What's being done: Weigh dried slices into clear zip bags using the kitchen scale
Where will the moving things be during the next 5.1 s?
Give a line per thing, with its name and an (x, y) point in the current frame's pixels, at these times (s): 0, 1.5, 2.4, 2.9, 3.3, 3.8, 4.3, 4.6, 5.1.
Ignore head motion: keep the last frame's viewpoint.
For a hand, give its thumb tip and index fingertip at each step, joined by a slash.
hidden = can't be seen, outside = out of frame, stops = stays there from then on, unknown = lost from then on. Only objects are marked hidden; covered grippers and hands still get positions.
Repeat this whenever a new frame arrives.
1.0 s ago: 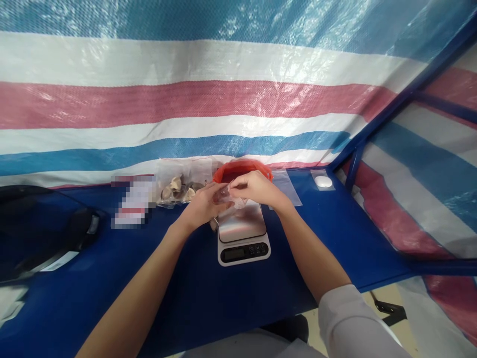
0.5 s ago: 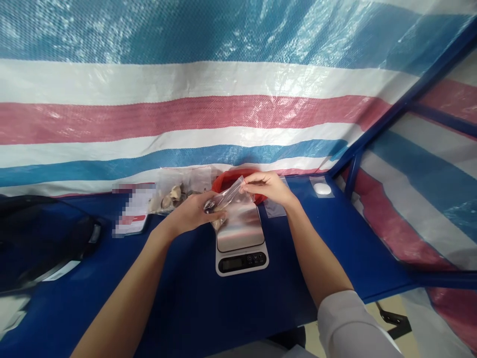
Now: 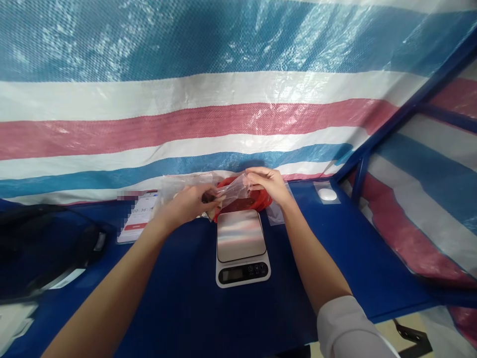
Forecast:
clear zip bag: (228, 192) (230, 187) (231, 188) (234, 182) (233, 186) (232, 181) (234, 179) (232, 180) (228, 184)
left hand: (225, 200)/(219, 200) (219, 172)/(217, 178) (220, 179)/(218, 184) (224, 168)/(222, 173) (222, 176)/(220, 179) (219, 170)/(217, 175) (221, 166)/(221, 172) (220, 166)/(219, 172) (218, 172)/(216, 177)
right hand: (247, 176)/(244, 172) (243, 186)/(243, 189) (247, 188)/(246, 190) (246, 187)/(244, 189) (249, 186)/(248, 189) (247, 184)/(246, 187) (248, 185)/(248, 185) (244, 187)/(245, 189) (241, 187)/(240, 189)

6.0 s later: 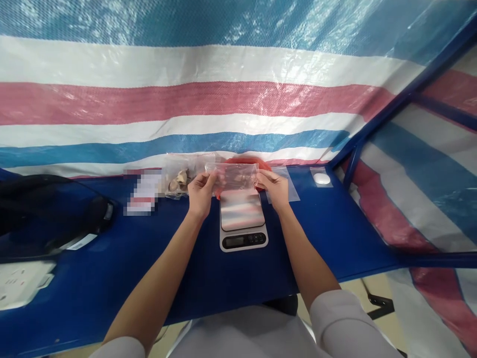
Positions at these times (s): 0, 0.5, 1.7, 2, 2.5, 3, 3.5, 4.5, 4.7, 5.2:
clear zip bag: (236, 179) (237, 188) (271, 193) (279, 192) (286, 184) stops
left hand: (218, 171)/(216, 177) (222, 181)/(219, 185) (277, 181)/(272, 183) (278, 181)/(273, 185) (284, 200)/(285, 198) (283, 204)/(281, 200) (287, 205)/(282, 201) (270, 198)/(269, 191) (244, 196)/(243, 189) (214, 213)/(213, 200)
right hand: (256, 173)/(256, 171) (259, 182)/(259, 180) (283, 183)/(280, 176) (291, 176)/(287, 173) (287, 167)/(287, 165) (283, 166)/(278, 165) (274, 180)/(269, 177) (281, 189)/(274, 185) (274, 204)/(267, 199) (269, 211)/(262, 201)

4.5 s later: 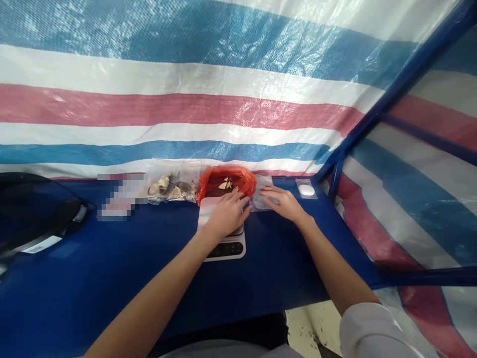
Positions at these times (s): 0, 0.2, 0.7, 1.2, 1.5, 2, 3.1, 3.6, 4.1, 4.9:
clear zip bag: (176, 192) (176, 192) (176, 192) (176, 192) (176, 192) (176, 192) (182, 183) (197, 192) (203, 204) (207, 212)
left hand: (250, 207)/(250, 201) (223, 204)/(224, 197) (193, 221)/(194, 208) (193, 222)/(194, 208) (190, 216)/(191, 207) (187, 200)/(195, 186) (181, 185)/(184, 177) (189, 200)/(187, 193) (189, 208)/(187, 204) (197, 206)/(199, 201)
right hand: (263, 199)/(257, 194) (256, 214)/(249, 209) (251, 221)/(245, 211) (251, 221)/(245, 211) (252, 220)/(246, 210) (250, 213)/(244, 209) (251, 211)/(244, 206) (232, 202)/(223, 195) (228, 198)/(232, 189) (217, 201)/(219, 195)

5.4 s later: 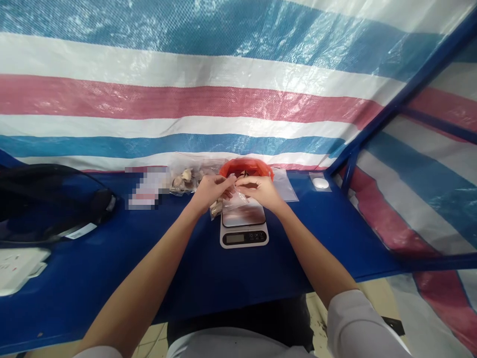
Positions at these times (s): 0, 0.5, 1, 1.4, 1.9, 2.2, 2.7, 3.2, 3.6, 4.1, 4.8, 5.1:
clear zip bag: (229, 199) (229, 195) (230, 196) (230, 196) (230, 197) (230, 196) (229, 196) (230, 196) (230, 193) (231, 195) (232, 188) (229, 195)
left hand: (240, 177)/(234, 190) (240, 176)/(235, 184) (240, 181)/(237, 188) (240, 182)/(237, 190) (240, 183)/(235, 191) (235, 184)/(230, 191) (235, 181)/(230, 190) (224, 185)/(219, 188) (232, 181)/(224, 186) (226, 183)/(224, 182) (238, 192)/(234, 173) (236, 196)/(229, 168)
right hand: (237, 189)/(234, 186) (233, 184)/(234, 188) (237, 186)/(236, 189) (236, 186)/(236, 189) (237, 188)/(238, 191) (240, 184)/(241, 187) (238, 185)/(239, 189) (242, 187)/(243, 188) (241, 185)/(242, 188) (244, 184)/(244, 186) (241, 175)/(239, 175) (224, 186)/(227, 191)

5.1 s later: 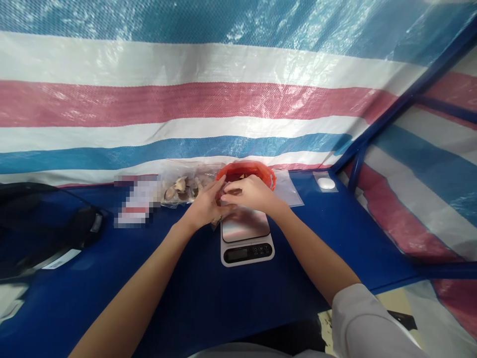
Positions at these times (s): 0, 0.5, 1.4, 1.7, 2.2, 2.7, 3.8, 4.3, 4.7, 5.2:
clear zip bag: (229, 206) (226, 204) (229, 181) (230, 174) (234, 165) (240, 163) (245, 158) (242, 159) (243, 163) (247, 158)
left hand: (236, 207)/(227, 175) (233, 207)/(231, 185) (228, 189)/(225, 189) (226, 182)/(222, 179) (234, 163)/(221, 155) (243, 159)/(236, 161) (240, 147)/(237, 155) (242, 146)/(236, 153) (234, 156)/(230, 159) (237, 148)/(234, 155)
right hand: (222, 197)/(226, 201) (227, 191)/(225, 195) (243, 163)/(239, 160) (247, 161)/(245, 164) (255, 161)/(253, 163) (258, 164)/(256, 165) (259, 163)/(255, 165) (257, 167)/(254, 173) (258, 167)/(255, 171) (263, 162)/(260, 164)

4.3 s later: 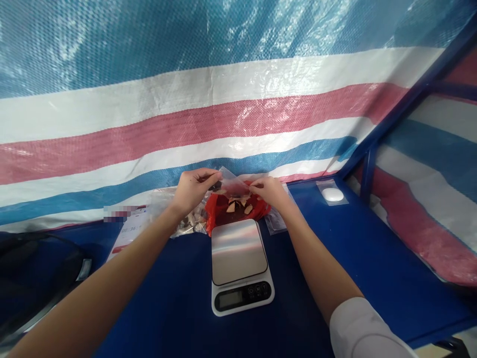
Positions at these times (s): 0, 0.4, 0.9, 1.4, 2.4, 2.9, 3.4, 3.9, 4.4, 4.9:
clear zip bag: (232, 183) (234, 186) (236, 181) (231, 183) (232, 186) (228, 185) (219, 187) (211, 194) (221, 224) (221, 233)
left hand: (225, 174)/(222, 179) (220, 183)/(219, 184) (221, 176)/(222, 181) (217, 177)/(217, 181) (218, 179)/(218, 182) (212, 176)/(212, 183) (203, 172)/(203, 181) (192, 187)/(196, 193) (198, 223)/(204, 223) (192, 229)/(197, 231)
right hand: (251, 188)/(249, 194) (253, 187)/(249, 191) (256, 182)/(253, 184) (247, 189)/(247, 189) (251, 184)/(249, 184) (246, 191)/(243, 194) (234, 193)/(235, 193) (236, 186)/(236, 184) (239, 213)/(240, 207) (245, 220)/(247, 215)

